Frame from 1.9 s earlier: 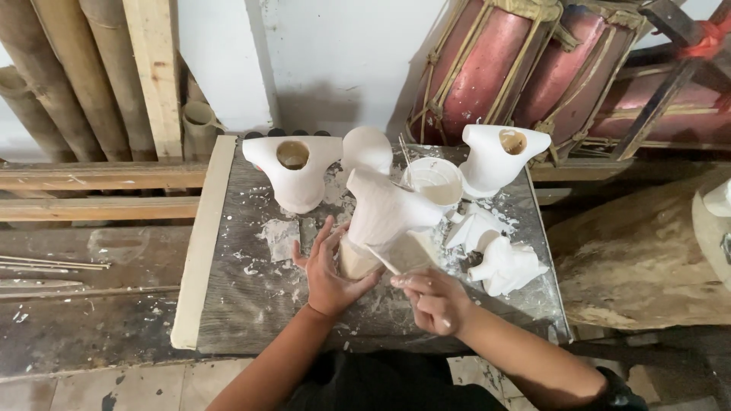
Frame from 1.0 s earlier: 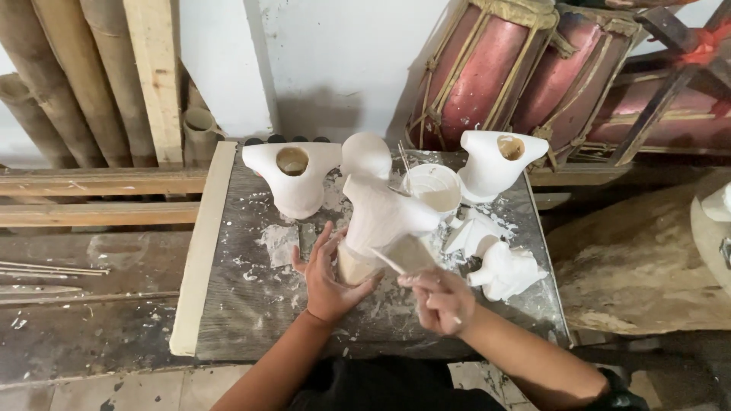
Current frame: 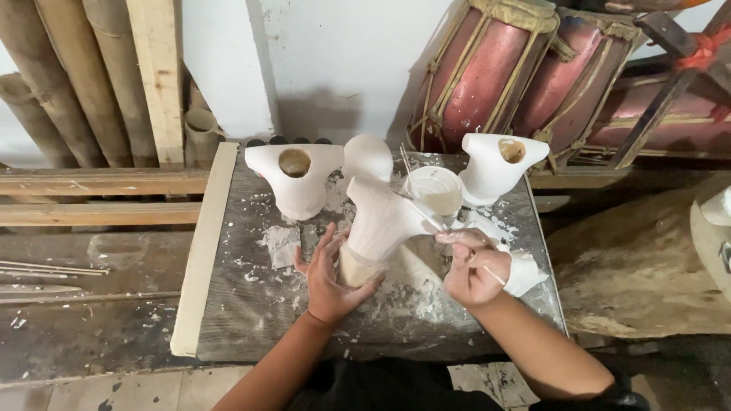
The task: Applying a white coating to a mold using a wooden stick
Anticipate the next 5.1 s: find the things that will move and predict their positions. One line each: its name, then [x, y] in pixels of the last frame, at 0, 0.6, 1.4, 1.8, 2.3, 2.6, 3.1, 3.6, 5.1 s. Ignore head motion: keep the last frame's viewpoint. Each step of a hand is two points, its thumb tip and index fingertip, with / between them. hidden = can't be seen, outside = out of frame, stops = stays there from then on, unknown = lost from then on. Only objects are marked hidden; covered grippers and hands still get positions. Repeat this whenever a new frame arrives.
thin white-coated wooden stick: [455, 241] [446, 257] [458, 249] [458, 258] [444, 250] [475, 191] [458, 205] [441, 230] [442, 231]
right hand: [457, 248]/[460, 264] [450, 264]/[455, 285] [458, 253]/[464, 273] [453, 261]/[459, 281] [450, 255]/[453, 276] [493, 186]/[506, 192] [480, 197]/[486, 203] [452, 232]/[464, 236] [460, 232]/[464, 247]

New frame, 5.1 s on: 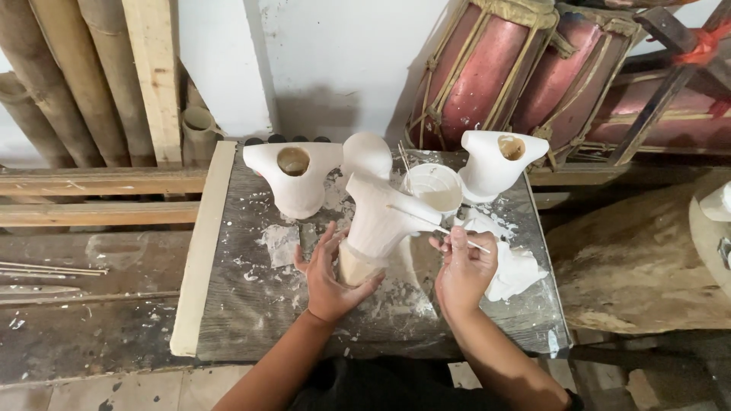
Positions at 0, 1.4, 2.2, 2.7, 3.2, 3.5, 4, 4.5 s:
thin white-coated wooden stick: [441, 228] [459, 243] [456, 255] [428, 272] [443, 251] [429, 264] [445, 240] [433, 267]
right hand: [458, 229]/[463, 244] [451, 246]/[451, 242] [454, 257]/[444, 253] [426, 278]/[417, 277] [445, 260]/[434, 257] [426, 273]/[420, 270] [441, 245]/[433, 243] [431, 276]/[421, 276]

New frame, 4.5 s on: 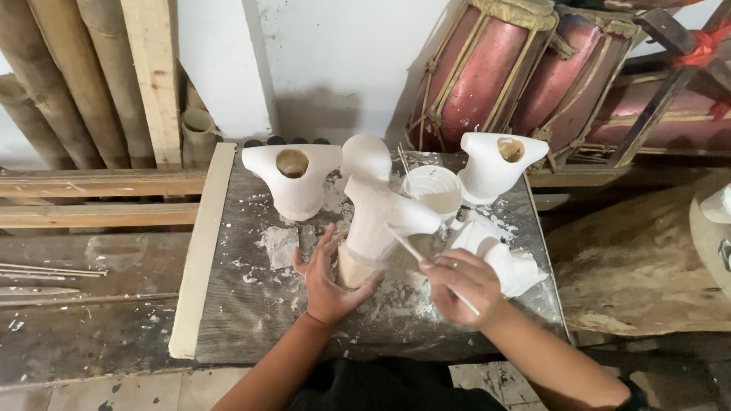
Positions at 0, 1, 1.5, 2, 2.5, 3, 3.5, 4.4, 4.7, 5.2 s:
thin white-coated wooden stick: [432, 268] [432, 259] [412, 279] [421, 282] [436, 270] [413, 290] [423, 289] [463, 232] [472, 225] [445, 266]
right hand: [430, 278]/[421, 277] [427, 270]/[421, 266] [413, 285]/[403, 284] [420, 293]/[410, 291] [430, 279]/[425, 277] [412, 297]/[407, 300] [418, 293]/[410, 294] [464, 231]/[454, 230] [477, 225]/[468, 225] [444, 269]/[433, 267]

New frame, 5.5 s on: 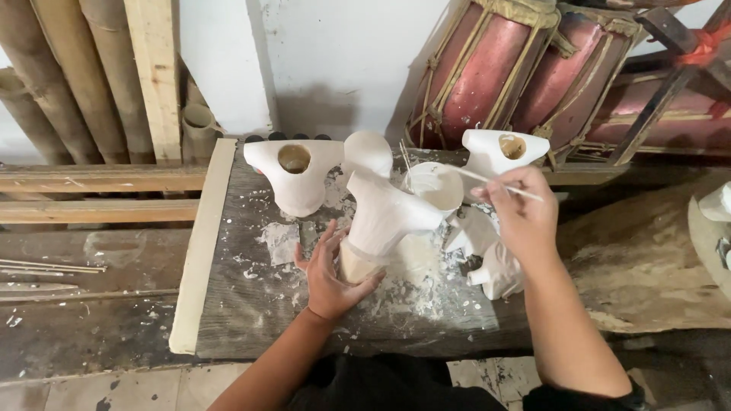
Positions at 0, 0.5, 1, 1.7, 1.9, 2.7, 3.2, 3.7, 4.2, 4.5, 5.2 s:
thin white-coated wooden stick: [491, 182] [448, 188] [461, 189] [463, 209] [464, 209] [468, 235] [423, 268] [453, 257] [443, 247] [453, 242] [438, 262]
right hand: [488, 184]/[494, 185] [435, 191]/[440, 188] [467, 190]/[461, 183] [453, 206]/[462, 210] [474, 202]/[480, 202] [463, 242]/[464, 238] [418, 275]/[414, 273] [453, 262]/[447, 260] [436, 257]/[436, 253] [456, 249]/[450, 247] [435, 266]/[433, 268]

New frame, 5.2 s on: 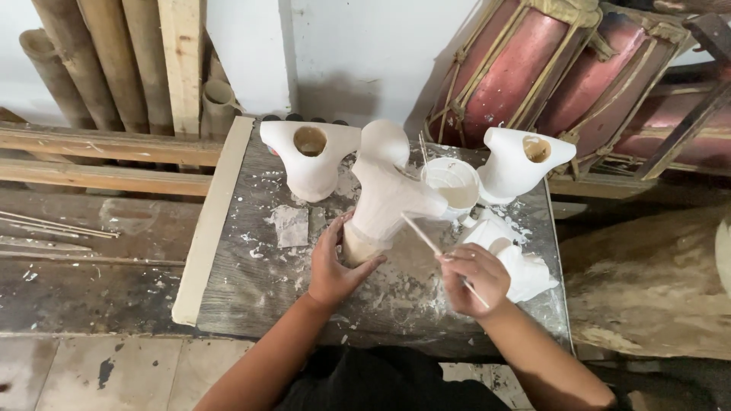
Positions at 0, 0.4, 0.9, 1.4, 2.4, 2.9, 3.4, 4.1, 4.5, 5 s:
thin white-coated wooden stick: [445, 259] [439, 261] [422, 273] [435, 260] [432, 259] [435, 259] [432, 269] [518, 201] [460, 185] [462, 175]
right hand: [442, 263]/[440, 266] [437, 265]/[433, 265] [425, 278]/[421, 276] [433, 266]/[429, 262] [431, 265]/[426, 264] [433, 271]/[430, 267] [431, 278]/[430, 278] [522, 198]/[530, 203] [456, 188]/[467, 189] [464, 178]/[459, 173]

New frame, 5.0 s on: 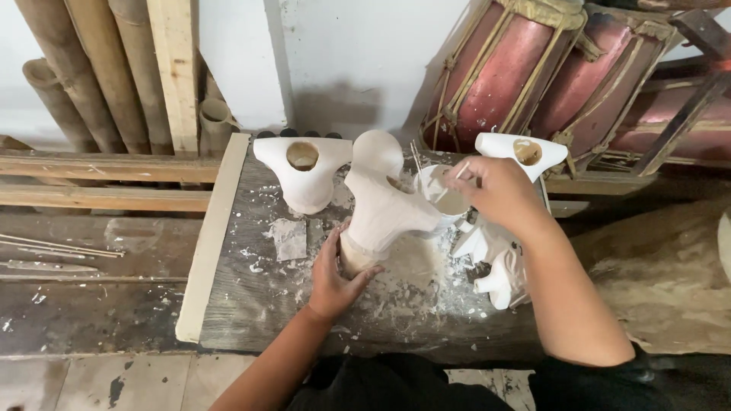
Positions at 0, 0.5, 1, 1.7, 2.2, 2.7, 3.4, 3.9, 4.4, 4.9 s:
white torso-shaped mold: [380, 219] [364, 228] [365, 233] stops
thin white-coated wooden stick: [452, 183] [492, 184] [481, 225] [472, 239] [468, 245] [470, 251] [473, 253] [466, 271] [467, 268] [475, 244]
right hand: [454, 185]/[449, 181] [499, 181]/[498, 182] [503, 227]/[495, 222] [489, 244]/[472, 244] [485, 250]/[467, 249] [486, 258]/[471, 252] [488, 257]/[474, 252] [481, 275]/[461, 272] [481, 274]/[464, 270] [490, 248]/[471, 250]

